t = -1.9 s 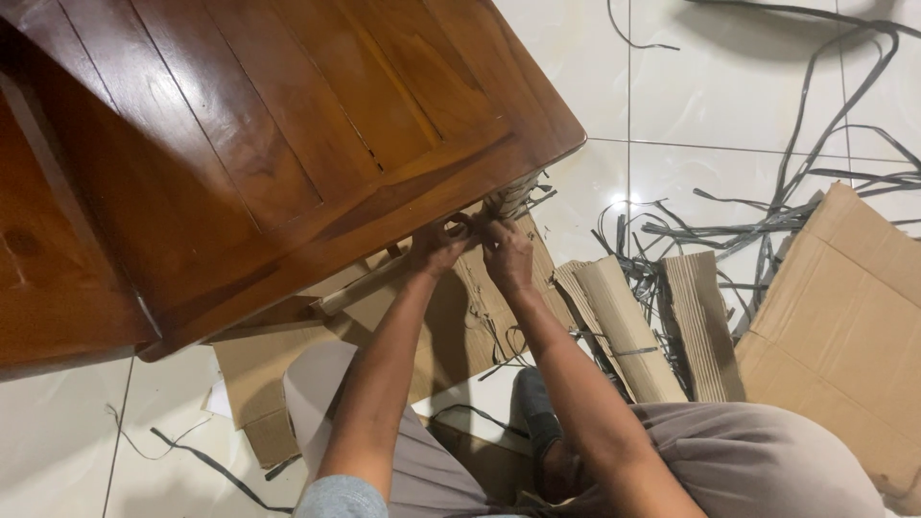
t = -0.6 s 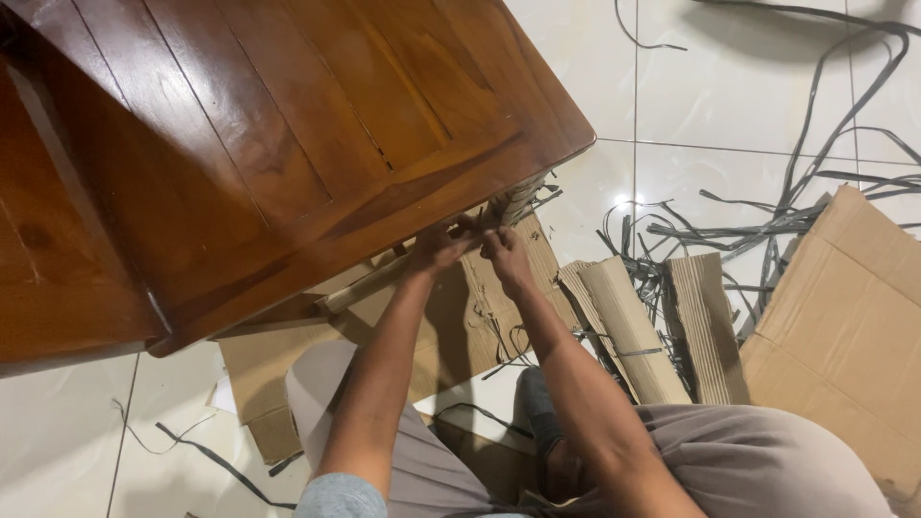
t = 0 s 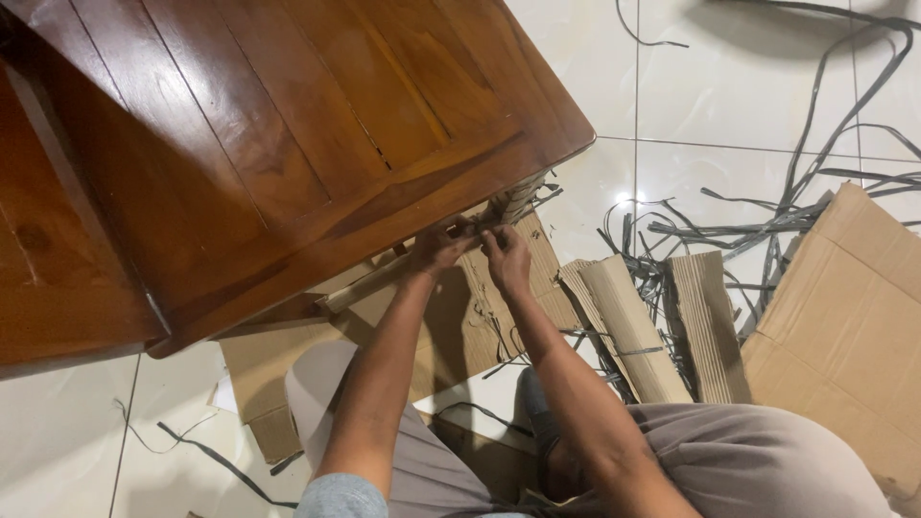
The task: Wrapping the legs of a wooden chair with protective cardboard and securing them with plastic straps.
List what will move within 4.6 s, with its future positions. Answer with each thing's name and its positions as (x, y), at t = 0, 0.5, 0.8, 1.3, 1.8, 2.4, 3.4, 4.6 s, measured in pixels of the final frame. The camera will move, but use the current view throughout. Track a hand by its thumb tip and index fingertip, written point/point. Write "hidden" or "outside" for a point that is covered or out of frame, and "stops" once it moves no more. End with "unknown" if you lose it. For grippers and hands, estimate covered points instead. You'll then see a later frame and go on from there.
bundle of corrugated cardboard strips: (633, 331) (633, 331) (633, 331) (633, 331) (633, 331) (618, 352) (672, 368) (672, 368)
thin dark plastic strap: (479, 230) (483, 233) (481, 235) (468, 257) stops
left hand: (474, 233)/(473, 227) (469, 221)/(469, 224) (464, 216)/(464, 219) (476, 223)/(462, 200) (508, 268)/(503, 251) (529, 313)/(528, 301) (527, 331)/(526, 319) (531, 336)/(529, 323)
right hand: (484, 232)/(484, 235) (487, 246)/(488, 248) (486, 256)/(485, 259) (514, 310)/(516, 302) (535, 353)/(536, 338) (548, 361)/(567, 333) (565, 346)/(571, 335) (578, 333)/(581, 324)

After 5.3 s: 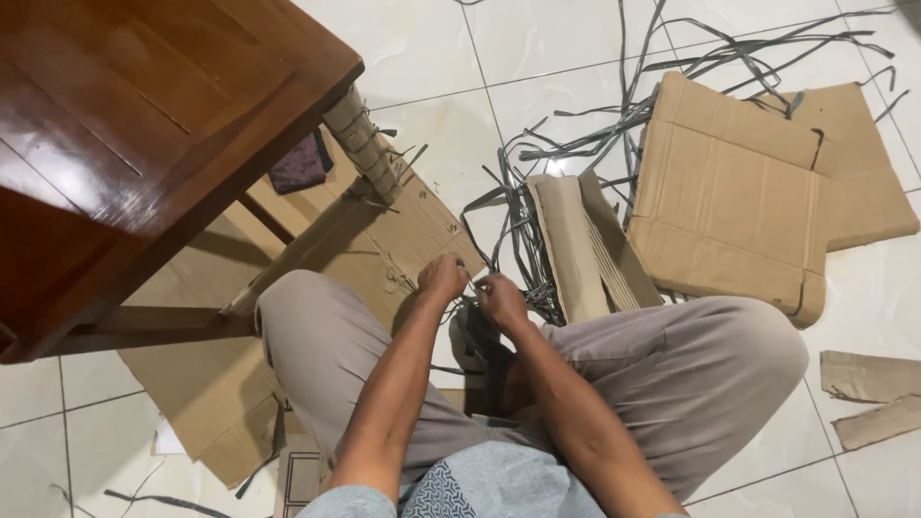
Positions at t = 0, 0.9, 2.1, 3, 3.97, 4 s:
thin dark plastic strap: (472, 285) (464, 246) (461, 243) (419, 258) (393, 258) (393, 258)
left hand: (459, 269)/(460, 265) (465, 229)/(464, 234) (460, 233)/(462, 240) (361, 243)/(365, 238) (371, 246)/(367, 236) (372, 247)/(365, 235)
right hand: (480, 294)/(479, 286) (466, 259)/(466, 250) (470, 254)/(472, 258) (460, 269)/(468, 275) (409, 250)/(409, 254) (406, 248)/(406, 252)

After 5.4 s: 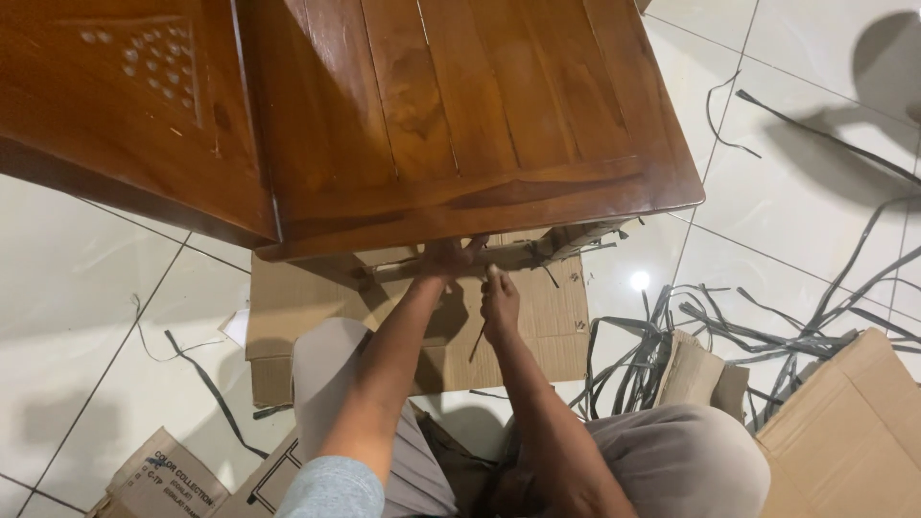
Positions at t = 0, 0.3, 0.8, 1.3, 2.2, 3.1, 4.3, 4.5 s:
thin dark plastic strap: (488, 276) (491, 275) (493, 274) (490, 266) (503, 251) (502, 253) (491, 256) (489, 258)
left hand: (491, 238)/(474, 238) (491, 234)/(485, 226) (488, 241)/(485, 244) (494, 250)/(501, 245) (495, 262)/(500, 254) (498, 263)/(498, 254) (480, 232)/(465, 241) (472, 232)/(463, 239)
right hand: (495, 269)/(489, 280) (495, 284)/(490, 294) (503, 287)/(496, 285) (489, 288)/(487, 275) (510, 257)/(518, 260) (507, 254)/(504, 270) (502, 265)/(500, 272) (496, 269)/(494, 274)

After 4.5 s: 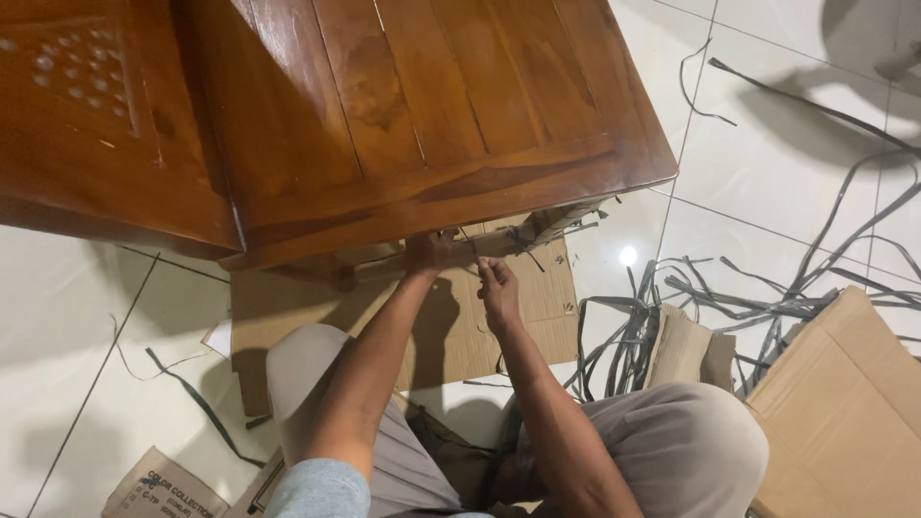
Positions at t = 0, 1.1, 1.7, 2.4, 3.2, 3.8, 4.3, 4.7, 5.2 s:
left hand: (455, 225)/(447, 233) (473, 226)/(464, 232) (463, 229)/(474, 229) (480, 252)/(479, 247) (449, 224)/(469, 226) (479, 245)/(478, 243) (475, 236)/(472, 236) stops
right hand: (481, 261)/(479, 266) (492, 256)/(489, 255) (480, 242)/(480, 242) (487, 249)/(492, 245) (481, 251)/(479, 252) (479, 252)/(479, 252) (477, 258)/(481, 262) (479, 269)/(479, 276) (477, 287)/(474, 296)

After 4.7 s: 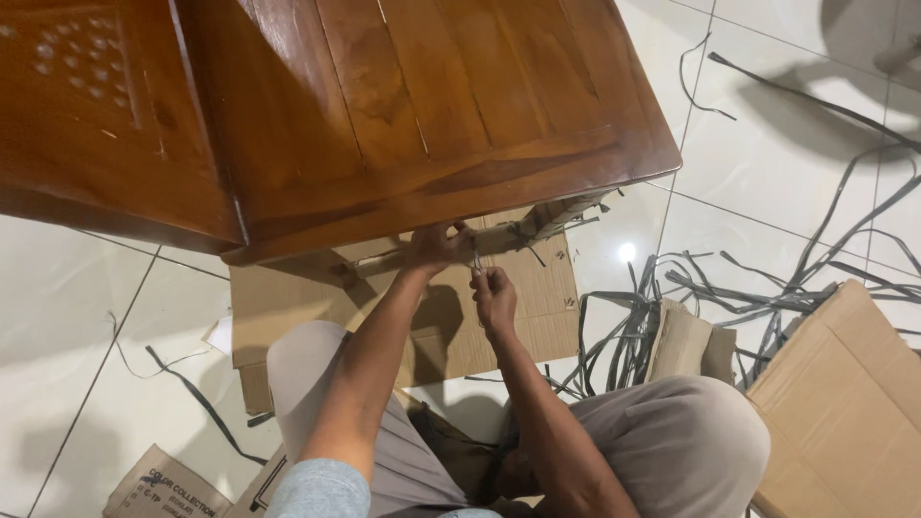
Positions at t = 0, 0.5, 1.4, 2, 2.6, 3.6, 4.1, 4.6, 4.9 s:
thin dark plastic strap: (476, 259) (472, 266) (460, 235) stops
short dark plastic strap: hidden hidden hidden hidden hidden hidden (527, 372) (546, 351) (577, 327)
left hand: (470, 233)/(463, 232) (467, 235)/(464, 236) (515, 275)/(511, 236) (538, 342)/(542, 332) (532, 346)/(535, 340) (526, 342)/(526, 335) (525, 343)/(527, 335) (533, 325)/(535, 317) (550, 313)/(546, 315)
right hand: (478, 270)/(478, 278) (476, 289)/(473, 298) (516, 347)/(518, 350) (531, 353)/(534, 352) (541, 358)/(547, 356) (539, 366)/(541, 355) (530, 386)/(526, 380) (548, 357)/(547, 359) (602, 318)/(600, 319)

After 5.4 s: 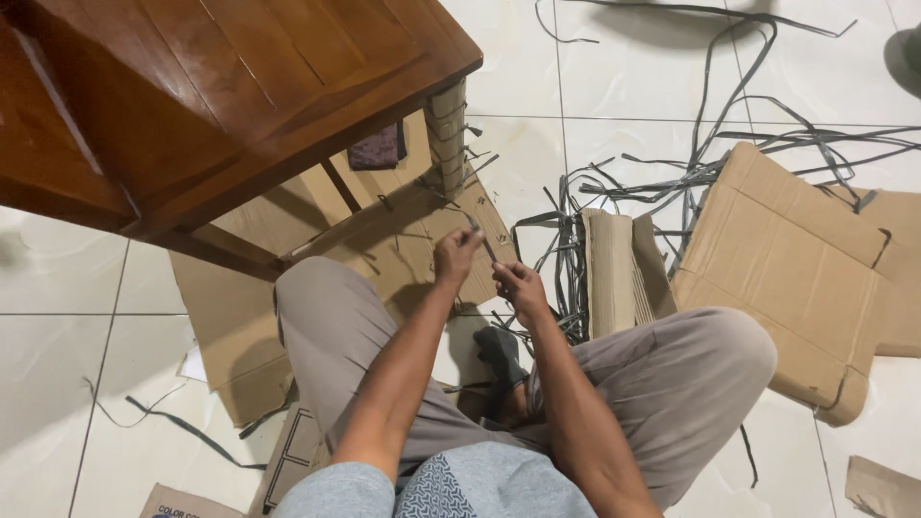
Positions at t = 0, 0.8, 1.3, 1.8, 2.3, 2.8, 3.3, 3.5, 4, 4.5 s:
short dark plastic strap: (485, 245) (440, 262) (436, 229) stops
tangle of grey plastic straps: hidden hidden hidden (554, 312) (543, 285) (491, 267) (479, 262) (484, 261) (498, 257) (508, 253)
left hand: (481, 235)/(479, 237) (426, 230)/(425, 232) (496, 261)/(485, 245) (511, 267)/(503, 256) (499, 258)/(494, 253) (485, 241)/(488, 255) (483, 260)/(476, 247) (486, 263)/(479, 243) (498, 269)/(494, 248) (496, 271)/(494, 254)
right hand: (495, 266)/(499, 270) (469, 285)/(469, 295) (527, 291)/(527, 289) (563, 304)/(568, 315) (556, 254)/(552, 258) (483, 275)/(487, 287) (491, 270)/(493, 287) (506, 258)/(504, 268) (516, 251)/(516, 256) (535, 243)/(535, 244)

